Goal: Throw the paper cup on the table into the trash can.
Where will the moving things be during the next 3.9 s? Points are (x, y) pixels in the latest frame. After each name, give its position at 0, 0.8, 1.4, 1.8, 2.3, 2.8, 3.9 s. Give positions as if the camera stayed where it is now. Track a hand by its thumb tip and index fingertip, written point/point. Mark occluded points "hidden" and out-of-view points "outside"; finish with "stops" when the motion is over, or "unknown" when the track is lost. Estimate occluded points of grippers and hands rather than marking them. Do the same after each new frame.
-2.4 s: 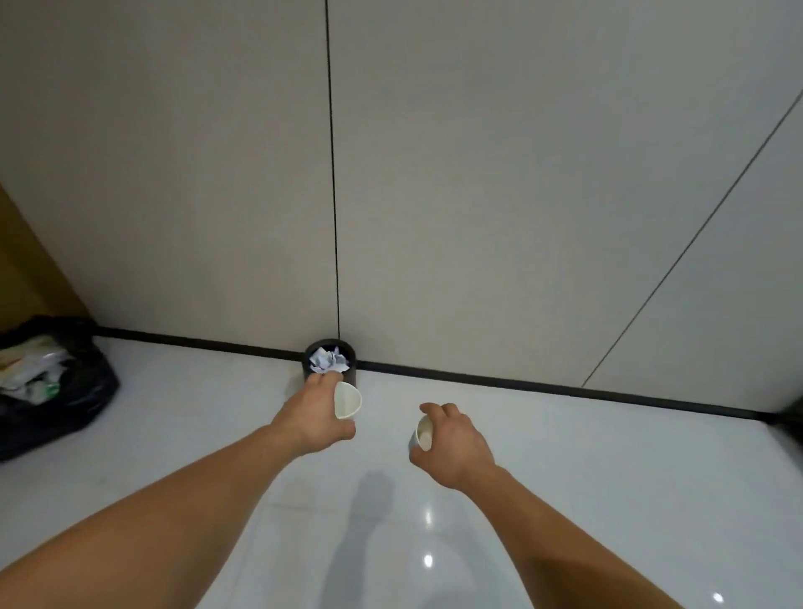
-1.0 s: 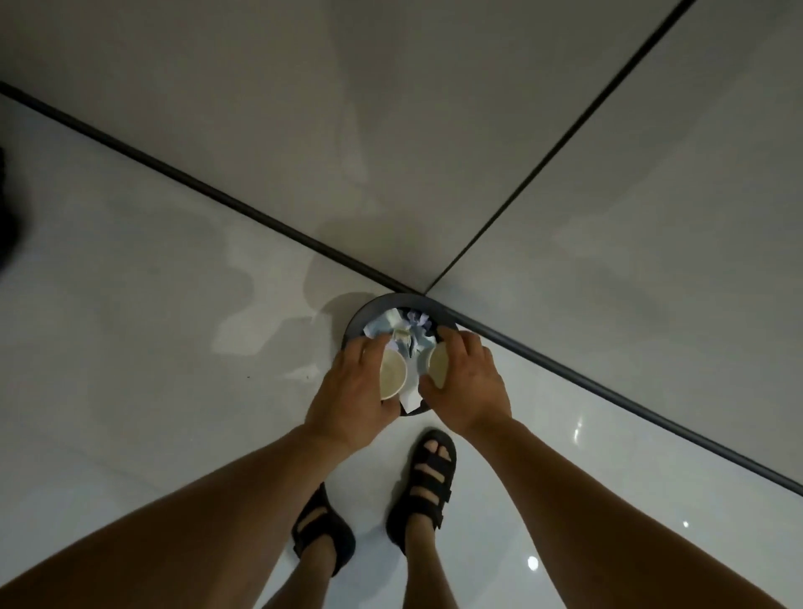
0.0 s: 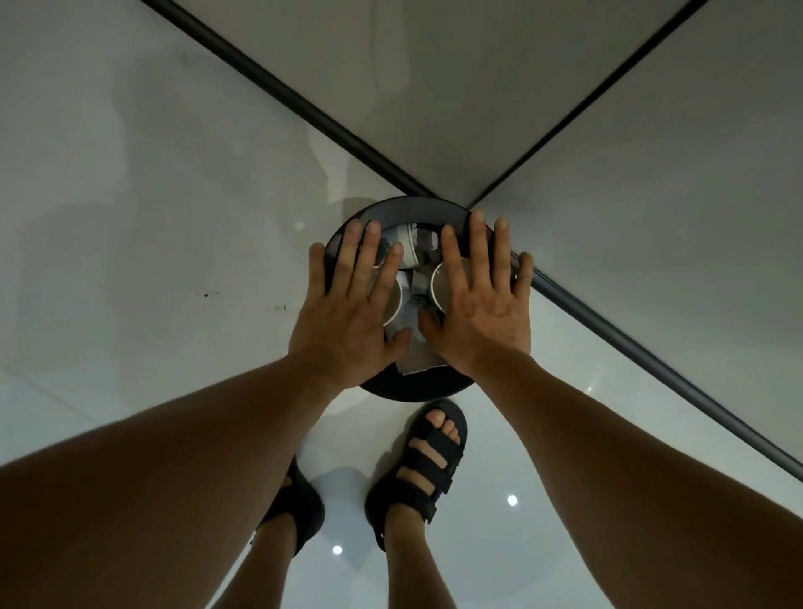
left hand: (413, 325)/(389, 241) (416, 398)/(392, 238) unknown
right hand: (417, 308)/(454, 227) (463, 434)/(553, 304) unknown

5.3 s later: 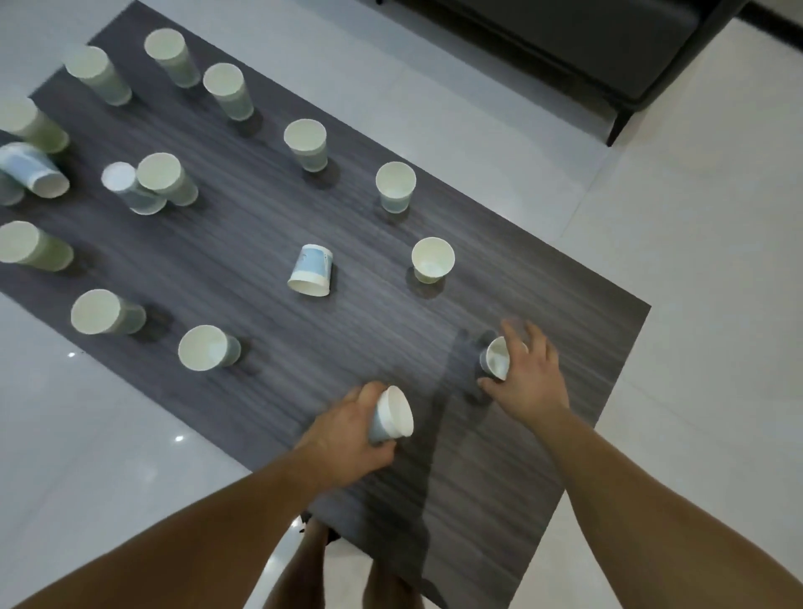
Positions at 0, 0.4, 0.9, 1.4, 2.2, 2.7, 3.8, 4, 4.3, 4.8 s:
white and blue paper cup: (390, 416) (280, 430) outside hidden hidden hidden outside outside outside outside
white and blue paper cup: (497, 359) (377, 390) outside hidden hidden hidden outside outside outside outside
left hand: (396, 442)/(389, 386) (296, 455)/(248, 377) outside unknown
right hand: (480, 381)/(505, 324) (370, 410)/(370, 355) outside unknown

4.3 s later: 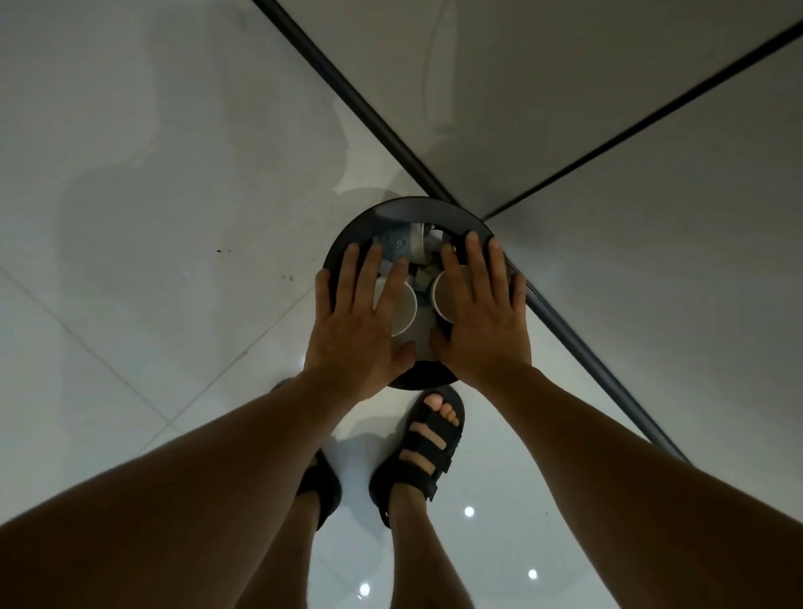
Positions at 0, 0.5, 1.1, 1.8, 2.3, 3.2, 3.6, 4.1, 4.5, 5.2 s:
left hand: (417, 348)/(396, 259) (431, 378)/(383, 245) unknown
right hand: (431, 321)/(450, 245) (454, 399)/(520, 273) unknown

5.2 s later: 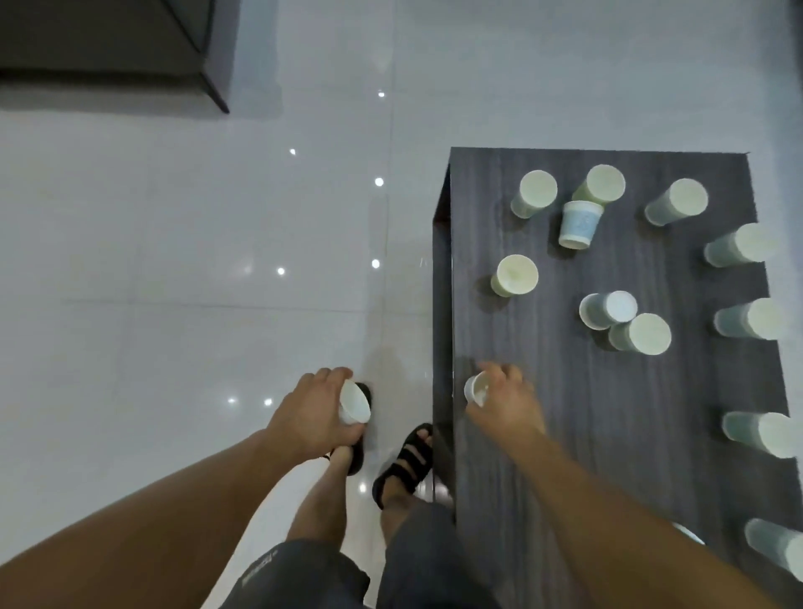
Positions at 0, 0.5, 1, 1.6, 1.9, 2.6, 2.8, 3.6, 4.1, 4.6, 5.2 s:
white and blue paper cup: (353, 403) (211, 502) outside outside outside outside outside outside outside outside outside
white and blue paper cup: (477, 389) (333, 435) outside outside outside outside outside outside outside outside outside
left hand: (365, 423)/(352, 367) (219, 548)/(170, 470) outside unknown
right hand: (473, 401)/(483, 363) (324, 463)/(318, 391) outside outside outside outside outside outside outside outside outside

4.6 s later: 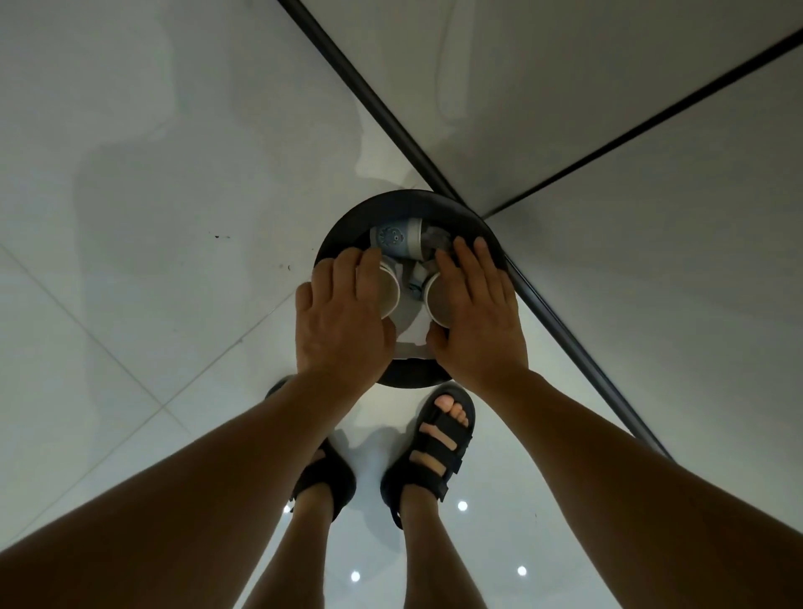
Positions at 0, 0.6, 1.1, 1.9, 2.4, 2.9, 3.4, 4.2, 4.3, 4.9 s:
white and blue paper cup: (386, 289) (398, 321) stops
white and blue paper cup: (437, 299) (454, 302) stops
left hand: (379, 324)/(365, 255) (391, 341)/(356, 238) outside unknown
right hand: (437, 321)/(445, 254) (430, 334)/(457, 242) (184, 597)/(178, 212) unknown

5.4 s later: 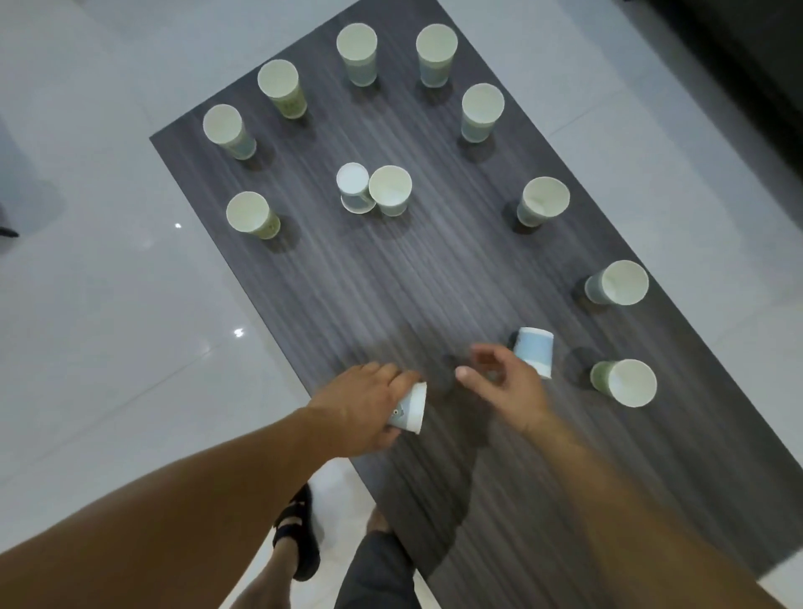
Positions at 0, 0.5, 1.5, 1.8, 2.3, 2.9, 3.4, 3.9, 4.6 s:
white and blue paper cup: (408, 407) (315, 446) outside hidden hidden outside outside outside outside
white and blue paper cup: (533, 352) (474, 360) outside outside outside outside outside outside outside
left hand: (404, 426)/(421, 371) (321, 469)/(312, 407) outside unknown
right hand: (451, 374)/(468, 356) (461, 390)/(491, 346) outside outside outside outside outside outside outside

